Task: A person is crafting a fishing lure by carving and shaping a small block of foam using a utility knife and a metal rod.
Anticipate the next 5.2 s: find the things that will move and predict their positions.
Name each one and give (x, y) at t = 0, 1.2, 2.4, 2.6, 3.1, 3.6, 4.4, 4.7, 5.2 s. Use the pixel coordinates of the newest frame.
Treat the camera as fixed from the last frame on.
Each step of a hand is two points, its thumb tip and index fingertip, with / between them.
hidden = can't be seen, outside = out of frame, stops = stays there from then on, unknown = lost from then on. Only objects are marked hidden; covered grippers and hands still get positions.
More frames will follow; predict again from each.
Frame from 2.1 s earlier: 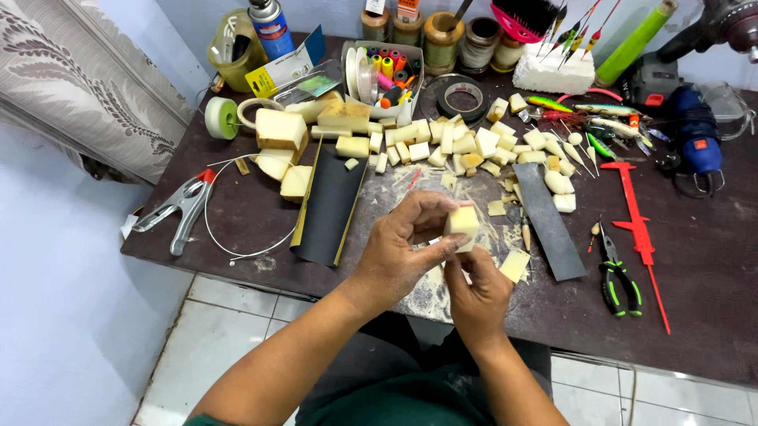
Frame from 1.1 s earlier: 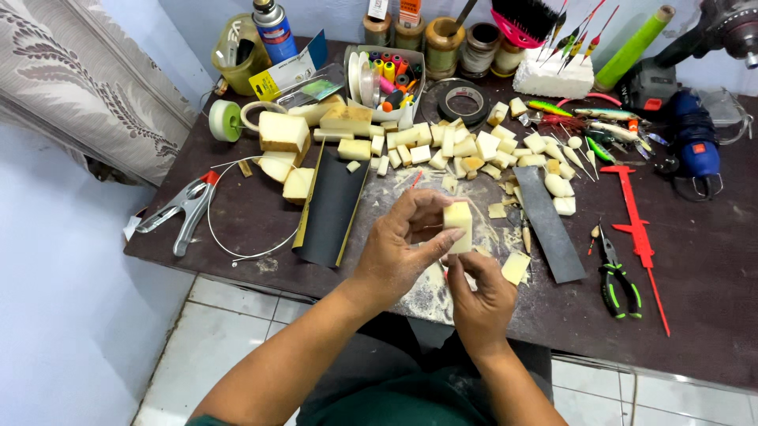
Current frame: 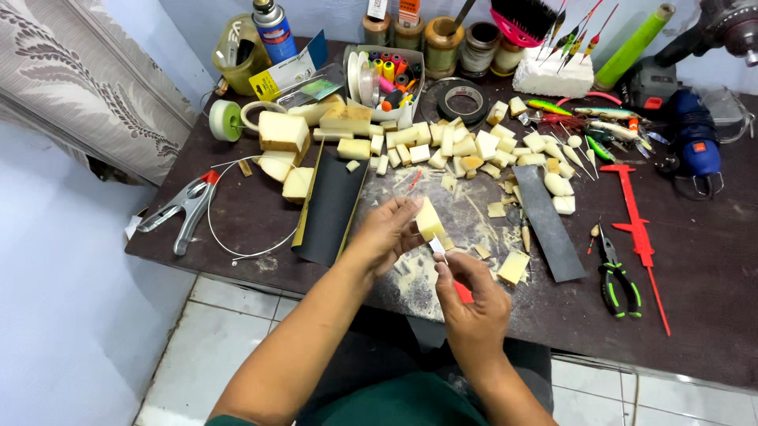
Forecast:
pale yellow foam block: (430, 221) (440, 244) (441, 251) (439, 253) (440, 258) (442, 260) (436, 267) (403, 255) (415, 229)
thin metal rod: hidden (470, 253) (470, 255) (468, 259) (468, 259) (466, 246) (416, 238) (400, 235) hidden
left hand: (419, 202)/(420, 204) (410, 236)/(412, 229) (413, 242)/(415, 240) (413, 244)/(415, 243) (411, 252)/(415, 255) (419, 269)/(421, 274) (434, 282)/(433, 252) (411, 268)/(403, 253) (419, 243)/(413, 227)
right hand: (442, 269)/(444, 258) (476, 260)/(472, 256) (473, 258)/(471, 253) (468, 261)/(467, 255) (468, 263)/(467, 257) (457, 266)/(464, 251) (443, 276)/(450, 252) (479, 263)/(473, 271) (483, 247)/(479, 256)

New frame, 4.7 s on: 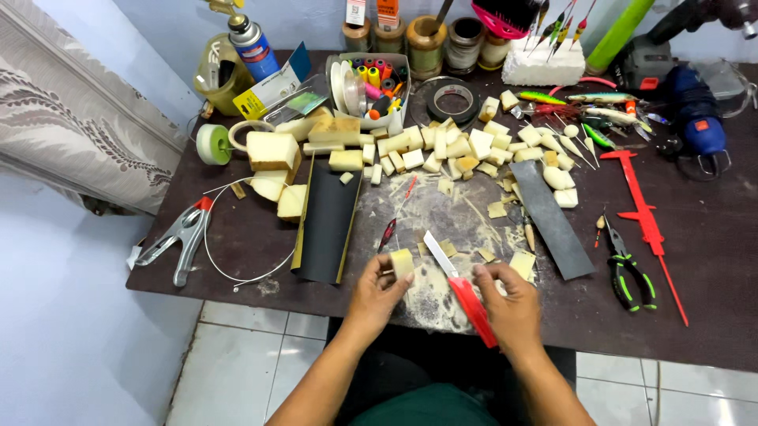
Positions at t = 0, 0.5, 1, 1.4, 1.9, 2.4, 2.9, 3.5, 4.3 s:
pale yellow foam block: (402, 264) (412, 236) (413, 223) (420, 225) (413, 237) (399, 258) (381, 214) (387, 204) (446, 209)
thin metal rod: (397, 244) hidden hidden hidden (410, 211) (398, 232) (370, 188) (411, 194) (474, 204)
small white tube: (396, 122) (396, 122) (396, 122) (396, 122) (396, 122) (390, 121) (404, 106) (464, 193) (485, 222)
left hand: (411, 277)/(402, 262) (417, 250)/(409, 234) (417, 238)/(409, 220) (426, 235)/(417, 217) (415, 240)/(411, 225) (396, 261)/(394, 244) (375, 213)/(378, 206) (375, 200)/(389, 214) (415, 224)/(405, 210)
right hand: (479, 268)/(474, 276) (482, 250)/(479, 259) (466, 239)/(468, 243) (442, 250)/(441, 221) (434, 210)/(429, 199) (391, 113)/(391, 109) (415, 97)/(416, 94) (471, 166)/(463, 165) (459, 218)/(465, 205)

